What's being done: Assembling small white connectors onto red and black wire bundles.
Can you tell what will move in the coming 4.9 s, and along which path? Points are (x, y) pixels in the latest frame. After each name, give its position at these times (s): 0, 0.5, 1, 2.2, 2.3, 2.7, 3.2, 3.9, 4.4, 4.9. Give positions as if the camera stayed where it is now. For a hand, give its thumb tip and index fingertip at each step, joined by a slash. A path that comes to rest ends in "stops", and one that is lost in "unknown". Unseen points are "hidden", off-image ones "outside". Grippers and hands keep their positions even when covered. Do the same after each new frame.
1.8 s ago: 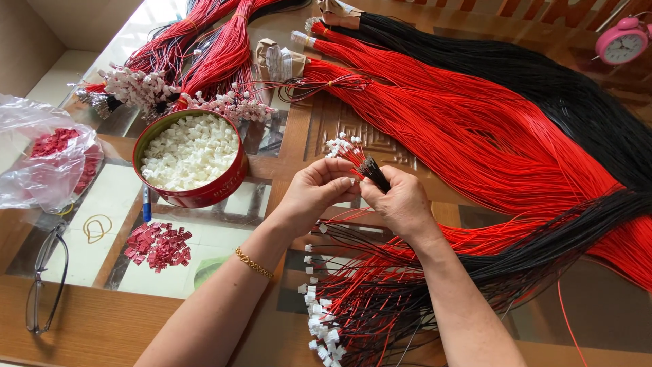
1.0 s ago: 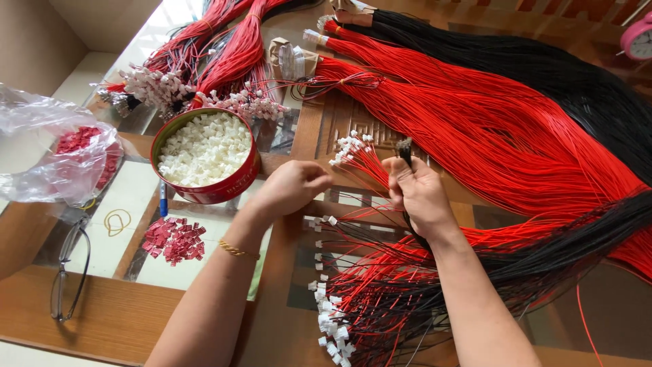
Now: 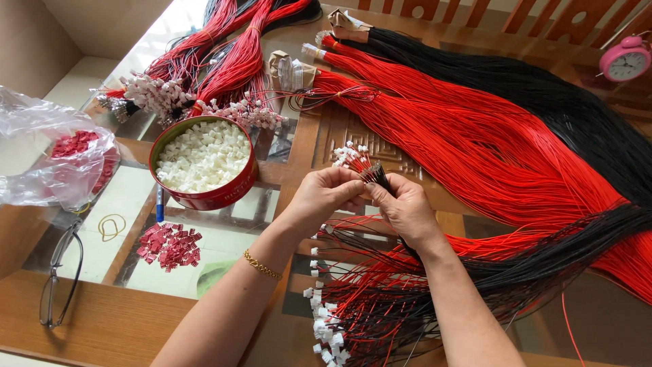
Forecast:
bunch of red and black wires with white connectors: (371, 173) (374, 173) (374, 173) (384, 176) (384, 176) (374, 174) (371, 174) (373, 174) (371, 175) (384, 178)
left hand: (362, 185)/(362, 181) (353, 184)/(360, 178) (351, 184)/(360, 180) (339, 171)/(340, 163) (340, 170)/(342, 160) (355, 181)/(359, 174) (354, 185)/(356, 183) (347, 178)/(356, 176) (352, 182)/(356, 178) (330, 200)/(329, 199)
right hand: (366, 184)/(371, 194) (366, 183)/(370, 191) (368, 189)/(374, 193) (391, 170)/(393, 177) (387, 172)/(391, 179) (369, 185)/(375, 191) (365, 187)/(369, 188) (367, 189)/(371, 191) (365, 192)/(370, 198) (386, 172)/(379, 182)

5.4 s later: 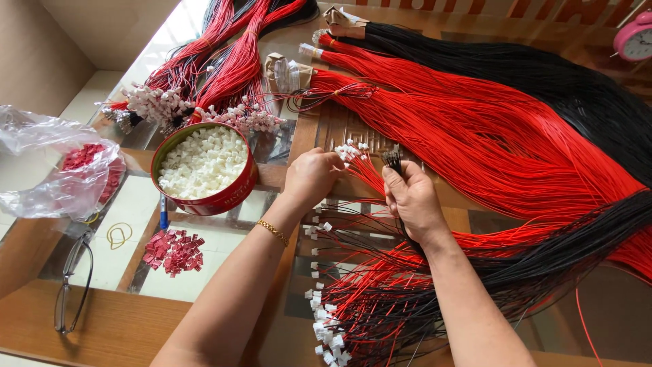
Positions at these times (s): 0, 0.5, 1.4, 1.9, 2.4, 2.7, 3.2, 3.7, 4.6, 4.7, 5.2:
left hand: (340, 175)/(340, 169) (344, 177)/(342, 171) (346, 182)/(352, 169) (346, 179)/(353, 171) (352, 184)/(357, 176) (344, 186)/(350, 179) (336, 168)/(332, 160) (343, 171)/(341, 162) (337, 172)/(339, 156) (335, 165)/(338, 155) (334, 172)/(338, 154)
right hand: (385, 167)/(386, 172) (371, 173)/(373, 180) (366, 182)/(370, 180) (366, 187)/(369, 183) (363, 190)/(367, 187) (363, 181)/(361, 184) (387, 164)/(390, 167) (372, 171)/(373, 174) (373, 173)/(375, 179) stops

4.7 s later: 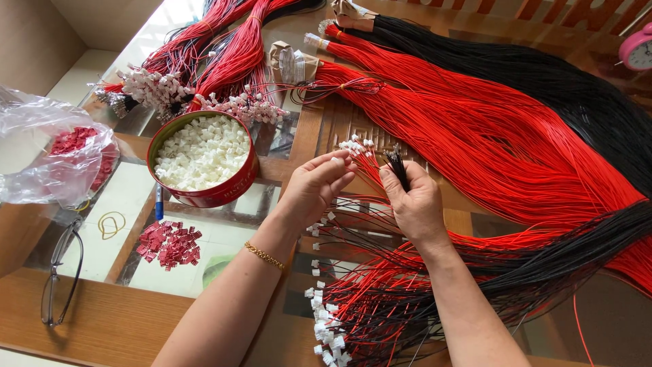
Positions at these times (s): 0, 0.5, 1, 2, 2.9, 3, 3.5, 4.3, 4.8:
left hand: (341, 162)/(345, 151) (339, 168)/(344, 150) (349, 173)/(355, 162) (354, 176)/(359, 169) (359, 182)/(363, 175) (360, 183)/(364, 175) (338, 171)/(344, 151) (349, 175)/(352, 157) (354, 178)/(355, 164)
right hand: (380, 174)/(382, 179) (377, 175)/(378, 180) (377, 177)/(378, 179) (379, 187)/(381, 182) (376, 189)/(376, 186) (375, 190)/(375, 187) (366, 200)/(364, 202) (369, 182)/(368, 180) (367, 185)/(371, 183)

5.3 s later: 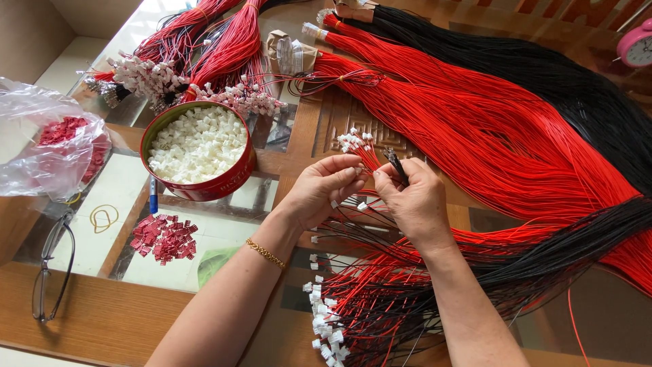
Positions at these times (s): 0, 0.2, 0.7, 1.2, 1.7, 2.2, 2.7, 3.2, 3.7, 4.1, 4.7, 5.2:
left hand: (351, 171)/(356, 159) (351, 172)/(356, 158) (349, 172)/(355, 157) (353, 174)/(357, 159) (359, 175)/(362, 160) (323, 211)/(332, 211) (346, 159)/(345, 156) (360, 167)/(363, 156) (355, 170)/(359, 164) (353, 171)/(357, 153) (353, 172)/(356, 153) (359, 178)/(360, 156)
right hand: (374, 177)/(378, 177) (374, 178)/(378, 178) (373, 182)/(377, 181) (373, 183)/(378, 186) (371, 182)/(374, 185) (399, 158)/(390, 162) (374, 168)/(373, 177) (374, 169)/(375, 171) (365, 177)/(369, 178) (368, 178)/(374, 179) stops

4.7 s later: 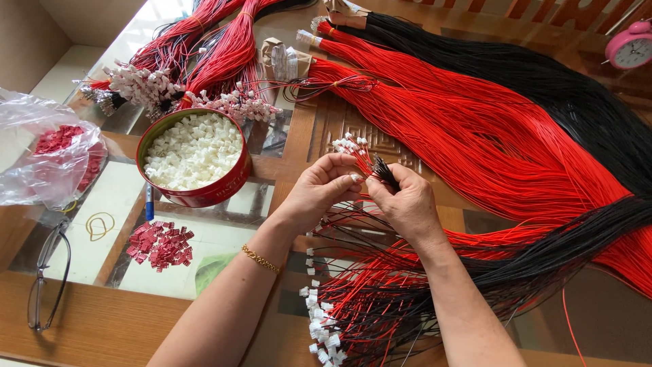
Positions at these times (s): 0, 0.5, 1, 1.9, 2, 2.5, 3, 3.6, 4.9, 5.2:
left hand: (350, 176)/(354, 157) (356, 182)/(357, 160) (354, 184)/(360, 167) (341, 161)/(337, 157) (340, 161)/(335, 157) (356, 182)/(356, 175) (350, 180)/(354, 173) (348, 178)/(350, 154) (333, 193)/(340, 169) (315, 183)/(319, 168)
right hand: (366, 185)/(373, 187) (367, 186)/(373, 187) (366, 183)/(367, 188) (380, 168)/(379, 173) (376, 171)/(377, 173) (360, 181)/(363, 182) (365, 183)/(367, 182) (364, 185)/(369, 184) (369, 174)/(365, 185) (392, 162)/(383, 165)

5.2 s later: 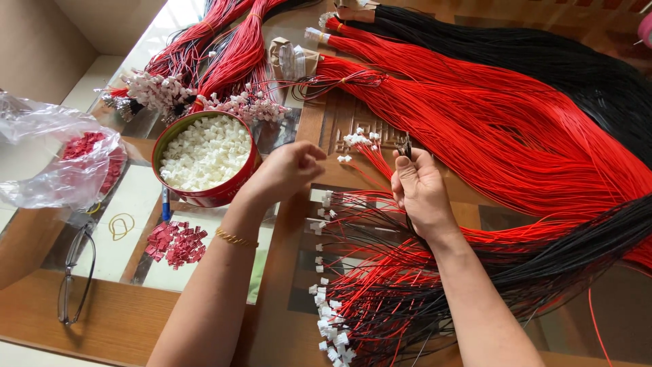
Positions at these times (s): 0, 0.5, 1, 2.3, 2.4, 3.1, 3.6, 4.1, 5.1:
left hand: (323, 176)/(327, 162) (341, 157)/(338, 150) (357, 168)/(359, 159) (359, 169)/(365, 167) (359, 169)/(365, 166) (355, 166)/(360, 160) (355, 166)/(362, 160) (357, 170)/(361, 163) (338, 184)/(341, 183)
right hand: (400, 154)/(392, 157) (381, 168)/(384, 167) (374, 169)/(375, 173) (378, 165)/(376, 167) (376, 167)/(376, 168) (378, 173)/(379, 173) (372, 177)/(377, 181) (371, 178)/(378, 185) (386, 161)/(380, 170)

